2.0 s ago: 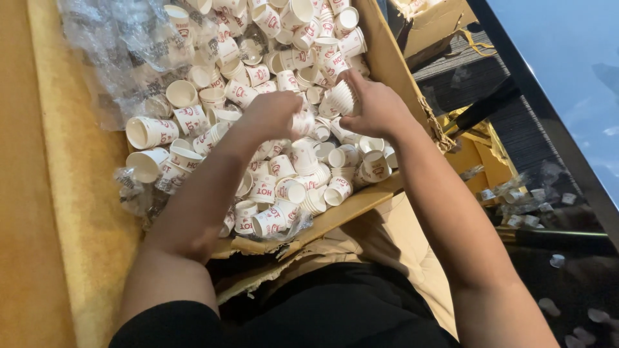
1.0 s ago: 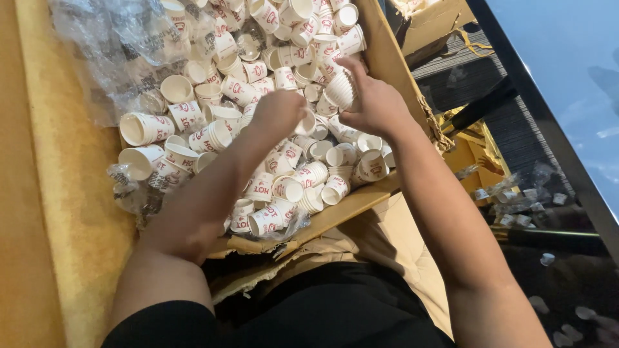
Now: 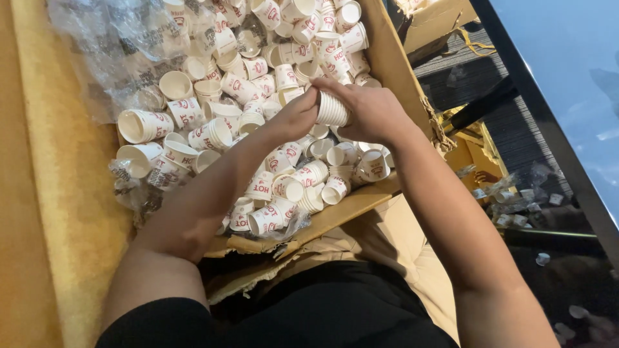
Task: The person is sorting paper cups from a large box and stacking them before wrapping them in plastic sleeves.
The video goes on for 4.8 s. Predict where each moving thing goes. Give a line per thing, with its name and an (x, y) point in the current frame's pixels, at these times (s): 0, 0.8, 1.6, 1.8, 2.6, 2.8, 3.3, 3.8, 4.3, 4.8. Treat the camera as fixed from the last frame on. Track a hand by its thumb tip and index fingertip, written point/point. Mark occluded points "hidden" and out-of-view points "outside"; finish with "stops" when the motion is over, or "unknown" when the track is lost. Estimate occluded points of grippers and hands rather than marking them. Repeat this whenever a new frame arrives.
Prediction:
stack of white paper cups: (332, 108) (350, 88) (343, 88) (344, 90) (347, 88) (341, 92) (332, 100) (327, 114) (334, 98) (334, 93)
white paper cup with red print: hidden (315, 117) (324, 134) (320, 114) (325, 128) (325, 120) (317, 76) hidden hidden hidden
white paper cup with red print: hidden hidden hidden hidden hidden hidden hidden hidden (303, 114) (299, 68)
left hand: (317, 104)/(324, 91) (315, 104)/(293, 99) (316, 136)/(319, 132) (318, 125)/(311, 122) (327, 127)/(309, 128) (321, 126)/(316, 125) (310, 81)/(304, 82) (318, 87)/(316, 93) (300, 135)/(300, 135) (301, 76)/(297, 64)
right hand: (340, 133)/(314, 79) (351, 118)/(359, 65) (344, 117)/(347, 61) (345, 121)/(347, 66) (346, 117)/(346, 60) (345, 122)/(345, 65) (335, 132)/(334, 70) (333, 143)/(321, 72) (339, 127)/(332, 75) (336, 125)/(332, 67)

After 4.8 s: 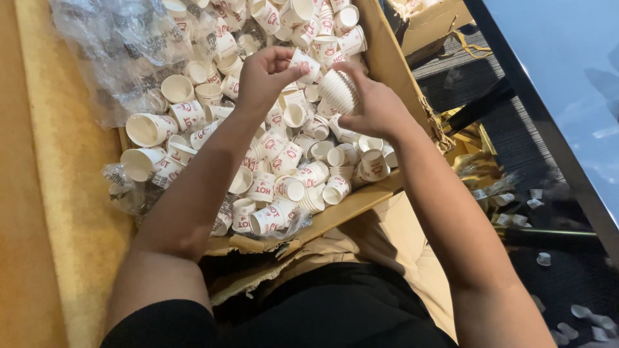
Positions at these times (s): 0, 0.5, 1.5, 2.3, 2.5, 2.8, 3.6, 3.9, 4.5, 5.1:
stack of white paper cups: (339, 92) (347, 87) (349, 85) (347, 89) (347, 86) (348, 83) (339, 99) (345, 85) (335, 98) (365, 63)
white paper cup with red print: hidden hidden hidden (302, 118) (307, 117) (309, 83) hidden hidden hidden hidden
left hand: (307, 74)/(303, 62) (313, 74)/(313, 77) (296, 75)/(285, 63) (304, 64)/(303, 69) (311, 118)/(299, 109) (318, 99)/(288, 97) (329, 81)/(335, 77) (327, 135)/(331, 103) (317, 73)/(321, 69) (344, 158)/(342, 141)
right hand: (342, 123)/(338, 65) (344, 122)/(343, 57) (349, 118)/(353, 57) (348, 123)/(344, 59) (350, 120)/(349, 56) (349, 117)/(352, 53) (344, 131)/(330, 64) (349, 117)/(346, 51) (342, 132)/(329, 60) (360, 95)/(377, 30)

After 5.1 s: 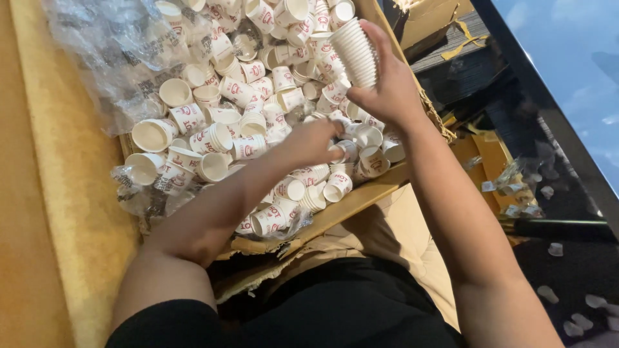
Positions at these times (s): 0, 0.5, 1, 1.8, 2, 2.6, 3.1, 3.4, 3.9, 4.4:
stack of white paper cups: (356, 56) (350, 65) (350, 69) (326, 88) (324, 87) (327, 83) (334, 115) (340, 124) (610, 96) outside
white paper cup with red print: (343, 152) (332, 149) (294, 57) (305, 68) (302, 66) hidden hidden hidden hidden hidden
left hand: (341, 153)/(338, 136) (335, 151)/(331, 137) (294, 62)/(288, 63) (306, 71)/(305, 77) (302, 65)/(305, 75) (341, 108)/(315, 51) (328, 79)/(329, 66) (329, 85)/(349, 88) (356, 99)/(360, 89) (337, 167)/(334, 156)
right hand: (352, 90)/(366, 22) (350, 101)/(358, 36) (351, 104)/(357, 38) (338, 126)/(322, 57) (338, 125)/(322, 56) (331, 124)/(327, 49) (329, 134)/(343, 85) (338, 130)/(359, 84) (594, 88)/outside (577, 123)/outside

